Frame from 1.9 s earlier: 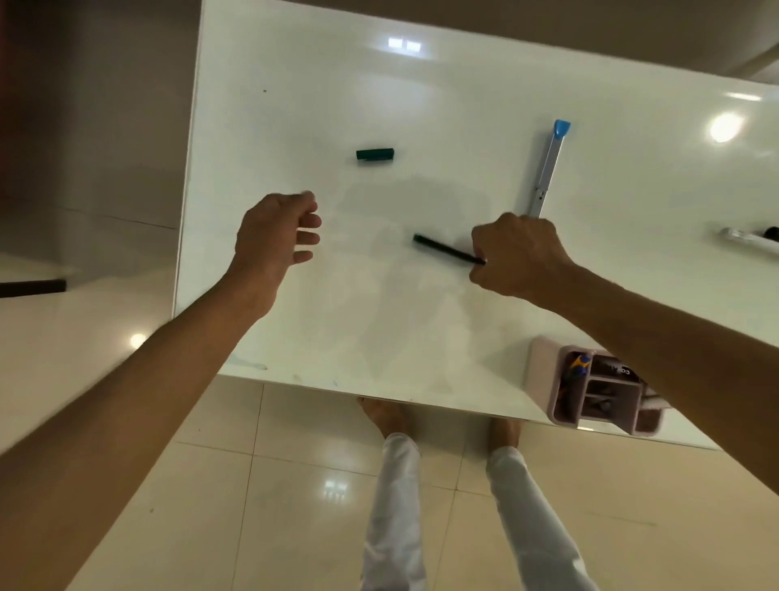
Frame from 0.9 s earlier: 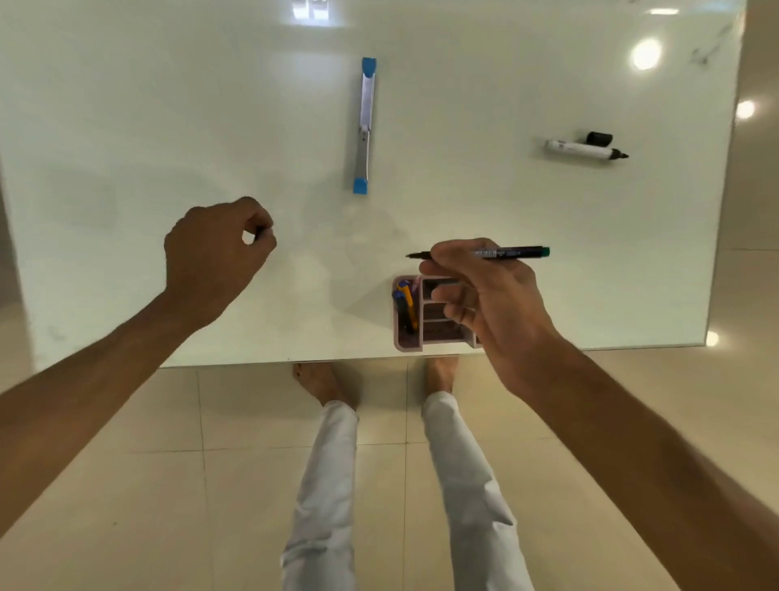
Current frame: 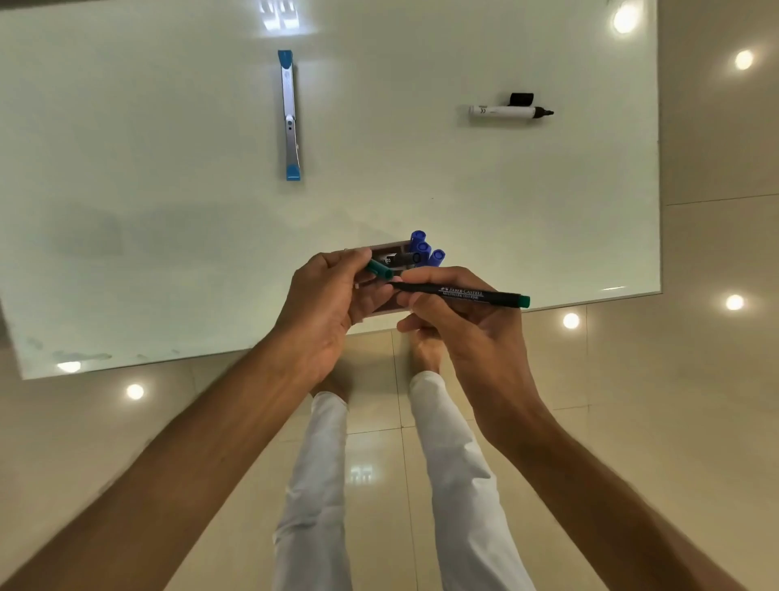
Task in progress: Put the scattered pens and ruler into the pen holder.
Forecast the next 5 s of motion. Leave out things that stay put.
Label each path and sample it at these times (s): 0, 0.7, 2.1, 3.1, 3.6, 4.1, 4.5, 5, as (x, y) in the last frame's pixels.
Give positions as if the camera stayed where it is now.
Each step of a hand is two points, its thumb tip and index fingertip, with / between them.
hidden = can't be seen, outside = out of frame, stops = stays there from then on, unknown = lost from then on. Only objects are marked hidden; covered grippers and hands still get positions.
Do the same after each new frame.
black pen with green end: (460, 294) (429, 314) (311, 299) (341, 285) (341, 285) hidden hidden hidden
green pen cap: (380, 269) (371, 308) (307, 297) (327, 285) stops
white marker: (510, 112) (510, 112) (510, 112) (493, 130) (470, 139) (430, 191) (387, 259) (376, 296)
black marker cap: (521, 99) (521, 99) (521, 99) (474, 127) (442, 146) (324, 255) (319, 255) (286, 275)
left hand: (365, 250)/(369, 258) (356, 294)/(353, 298) (302, 285)/(291, 290) (316, 181)/(312, 186) (309, 183)/(320, 179) (311, 237)/(332, 245) (301, 256)/(320, 261) (307, 262)/(321, 282)
right hand: (422, 295)/(412, 280) (437, 297)/(431, 307) (489, 230)/(490, 220) (524, 155)/(513, 130) (442, 143)/(438, 147) (398, 193)/(399, 208) (372, 262)/(369, 254) (359, 299)/(355, 290)

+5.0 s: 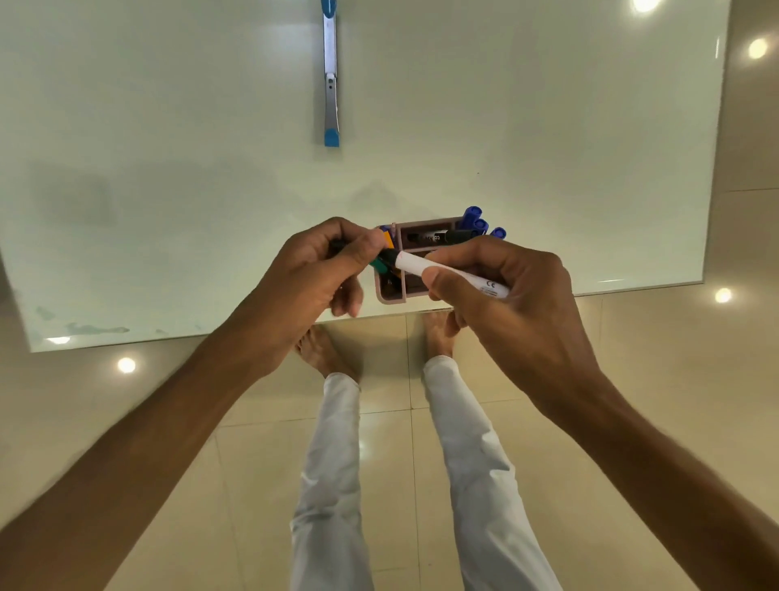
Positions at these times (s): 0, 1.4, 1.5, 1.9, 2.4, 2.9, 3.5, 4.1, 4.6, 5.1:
white marker: (446, 274) (456, 261) (450, 254) (459, 256) (476, 250) (465, 272) (510, 239) (439, 228) (384, 157) (393, 126)
black marker cap: (341, 249) (390, 252) (386, 244) (375, 244) (379, 229) (372, 257) (488, 208) (473, 231) (421, 163) (424, 127)
left hand: (373, 234)/(381, 257) (404, 218)/(391, 254) (402, 213)/(389, 246) (379, 192)/(403, 244) (402, 233)/(407, 233) (410, 250)/(389, 263) (468, 151)/(458, 174) (245, 145)/(291, 165) (258, 155)/(293, 167) (273, 168)/(301, 177)
right hand: (433, 277)/(428, 267) (432, 251)/(434, 253) (430, 245)/(432, 246) (431, 248)/(438, 242) (452, 248)/(455, 228) (433, 273)/(435, 255) (505, 240)/(499, 261) (433, 236)/(441, 207) (496, 167)/(482, 160) (423, 127)/(430, 123)

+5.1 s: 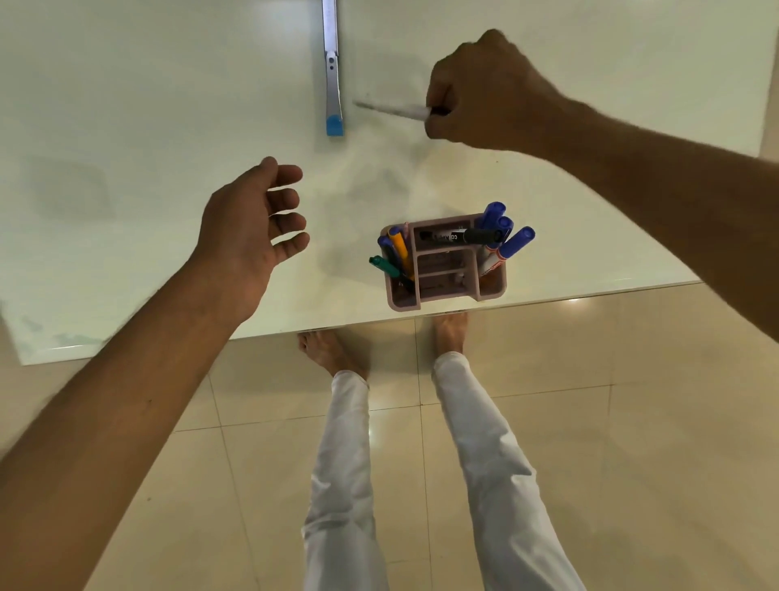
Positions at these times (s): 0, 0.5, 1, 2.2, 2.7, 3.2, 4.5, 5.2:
white marker: (405, 112) (452, 226) (441, 238) (424, 233) (422, 233) (434, 231) stops
black marker cap: (441, 112) (493, 221) (462, 241) (441, 231) (435, 230) (454, 225) stops
silver and blue stapler: (331, 59) (331, 59) (331, 59) (331, 59) (331, 59) (331, 59) (479, 55) (543, 194)
left hand: (271, 164)/(303, 174) (286, 155)/(317, 166) (280, 180)/(309, 188) (289, 192)/(318, 201) (283, 191)/(312, 199) (266, 175)/(295, 185) (437, 111)/(438, 137) (493, 222)/(492, 244)
right hand: (439, 112)/(446, 107) (477, 214)/(479, 223) (464, 251)/(471, 177) (457, 231)/(466, 218) (439, 233)/(445, 214) (449, 241)/(444, 193) (519, 203)/(571, 124) (670, 134)/(635, 139)

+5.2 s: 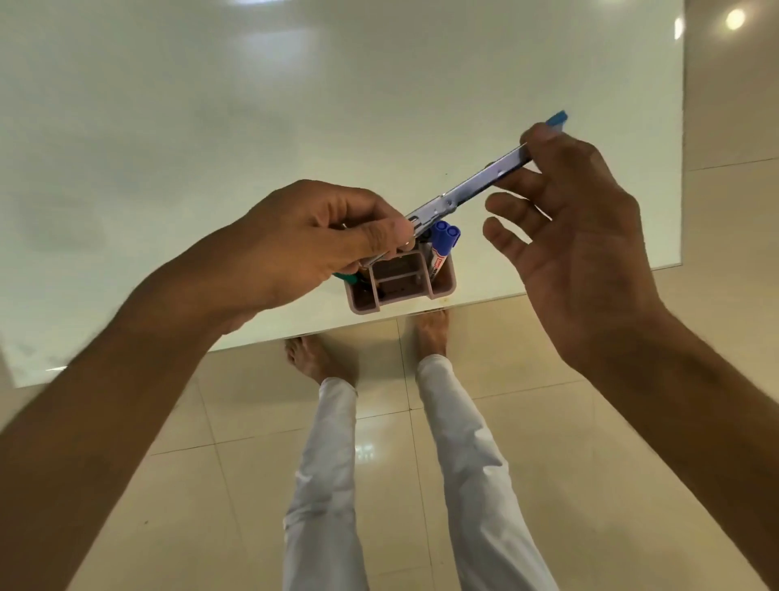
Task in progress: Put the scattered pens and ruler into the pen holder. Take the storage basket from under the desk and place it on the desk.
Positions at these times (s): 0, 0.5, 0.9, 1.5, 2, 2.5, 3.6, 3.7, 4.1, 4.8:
silver and blue stapler: (447, 202) (391, 249) (409, 279) (415, 278) (385, 264) (374, 274) (392, 270) stops
left hand: (404, 227)/(410, 246) (400, 258)/(399, 258) (333, 227)/(348, 257) (244, 225)/(262, 244) (254, 246)/(274, 264) (296, 272)/(313, 284) (224, 339)/(237, 344) (215, 361)/(232, 368) (198, 514)/(213, 507) (236, 386)/(230, 380)
right hand: (535, 149)/(517, 153) (409, 293)/(417, 238) (407, 297)/(427, 274) (394, 266)/(415, 254) (454, 265)/(445, 273) (374, 278)/(362, 244) (386, 291)/(383, 287) (366, 313)/(361, 307) (314, 487)/(315, 483) (319, 319)/(326, 297)

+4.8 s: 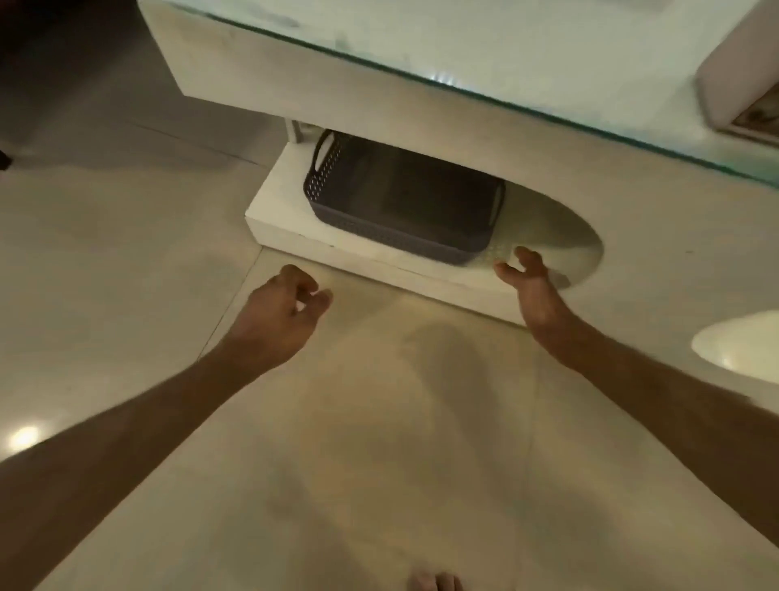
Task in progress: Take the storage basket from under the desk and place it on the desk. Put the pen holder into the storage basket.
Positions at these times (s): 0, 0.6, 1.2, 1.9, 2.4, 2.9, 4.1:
pink pen holder: (745, 79) (745, 79) (745, 79) (745, 79) outside outside (459, 15)
gray storage basket: (404, 197) (405, 207) (327, 317) outside outside outside outside
left hand: (328, 288)/(314, 288) (318, 204)/(315, 194) (44, 554)/(128, 478) outside outside outside outside
right hand: (502, 264)/(513, 253) (500, 187)/(484, 195) (565, 299)/(611, 313) outside outside outside outside

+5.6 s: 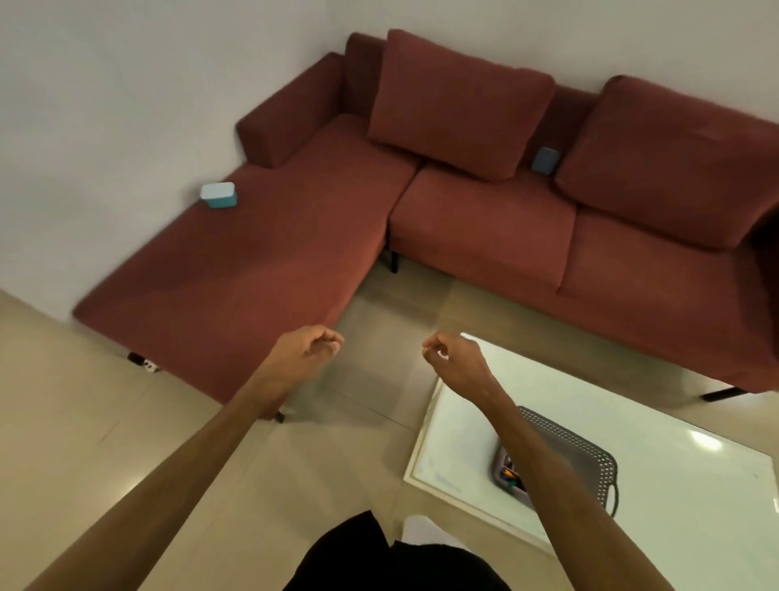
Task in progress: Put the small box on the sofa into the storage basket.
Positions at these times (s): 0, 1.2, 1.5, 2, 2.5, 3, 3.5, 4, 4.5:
small blue box with white lid: (219, 195) (219, 195) (219, 195) (222, 194) (265, 210) (425, 273) (504, 371) (542, 437) (529, 426)
left hand: (334, 347)/(341, 346) (238, 228)/(232, 229) (211, 201)/(197, 207) (234, 183)/(211, 183) (270, 209)/(254, 209) (418, 264)/(427, 255) (506, 356)/(509, 353) (511, 383)/(513, 375) (490, 347)/(491, 343)
right hand: (427, 350)/(426, 351) (305, 180)/(303, 183) (265, 161)/(265, 163) (303, 173)/(302, 177) (343, 198)/(339, 202) (446, 258)/(439, 270) (520, 367)/(532, 373) (555, 454)/(563, 453) (541, 425)/(551, 423)

